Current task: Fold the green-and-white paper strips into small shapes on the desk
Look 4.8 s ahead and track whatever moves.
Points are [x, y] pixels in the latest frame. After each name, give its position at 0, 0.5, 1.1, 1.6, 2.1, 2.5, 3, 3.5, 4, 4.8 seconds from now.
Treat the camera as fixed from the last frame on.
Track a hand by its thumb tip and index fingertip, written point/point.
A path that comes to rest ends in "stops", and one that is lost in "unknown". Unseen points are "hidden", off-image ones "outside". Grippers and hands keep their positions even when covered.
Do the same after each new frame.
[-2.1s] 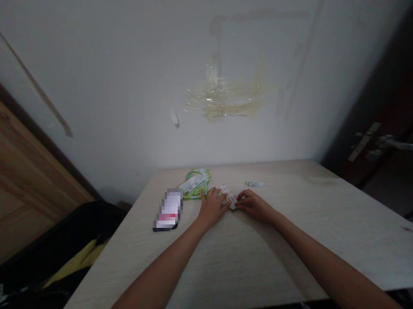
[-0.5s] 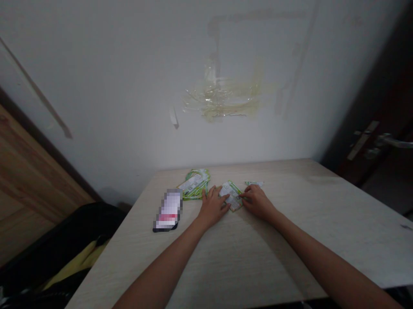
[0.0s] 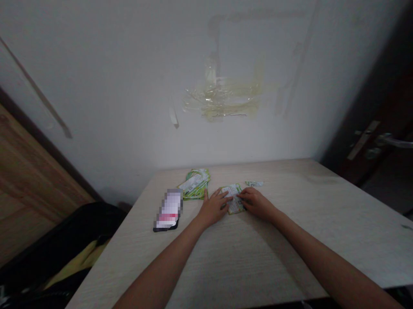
left hand: [228, 206]/[234, 199] [233, 221]/[233, 201] [232, 207]/[231, 205] [229, 203]/[223, 204] [228, 203]/[227, 194] [230, 204]/[232, 199] stops
right hand: [243, 202]/[236, 197] [242, 214]/[235, 201] [244, 202]/[239, 199] [242, 199]/[241, 182] [239, 201]/[235, 196] [240, 204]/[234, 201] [239, 205]/[234, 201] [237, 206]/[234, 206] [241, 203]/[236, 204] [238, 202]/[235, 201]

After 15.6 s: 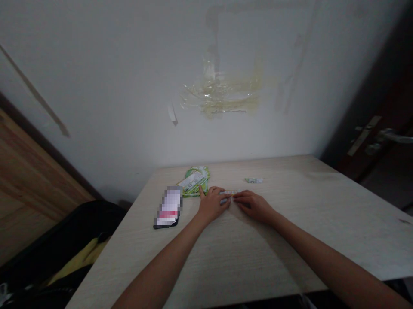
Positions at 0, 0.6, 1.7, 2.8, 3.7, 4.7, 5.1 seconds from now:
right hand: [240, 205]/[232, 202] [240, 203]/[234, 201] [240, 202]/[235, 199] [246, 195]/[242, 192] [242, 195]/[242, 195] [238, 201]/[240, 193] [238, 202]/[240, 194]

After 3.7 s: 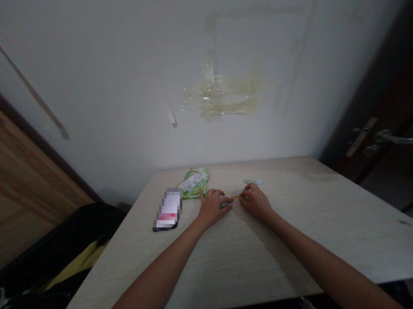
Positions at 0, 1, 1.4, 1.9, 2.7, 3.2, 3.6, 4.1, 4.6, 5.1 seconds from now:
right hand: [241, 196]/[241, 197] [237, 203]/[240, 195] [238, 204]/[239, 195] [241, 199]/[240, 199] [243, 195]/[241, 193] [243, 196]/[241, 195] [241, 196]/[242, 196] [240, 201]/[241, 196] [239, 203]/[241, 196] [241, 200]/[240, 200]

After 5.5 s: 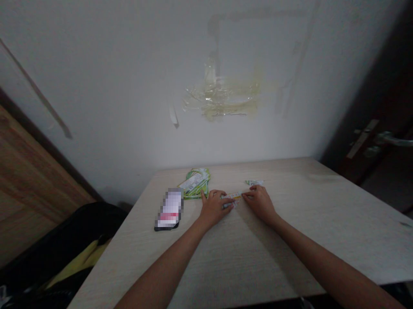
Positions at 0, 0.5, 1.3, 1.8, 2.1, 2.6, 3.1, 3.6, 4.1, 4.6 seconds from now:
right hand: [245, 195]/[243, 194] [243, 196]/[242, 196] [240, 202]/[243, 195] [241, 200]/[241, 198] [241, 201]/[241, 201] [245, 195]/[243, 195] [242, 198]/[239, 196] [240, 202]/[235, 201] [240, 203]/[235, 201] [236, 207]/[235, 204]

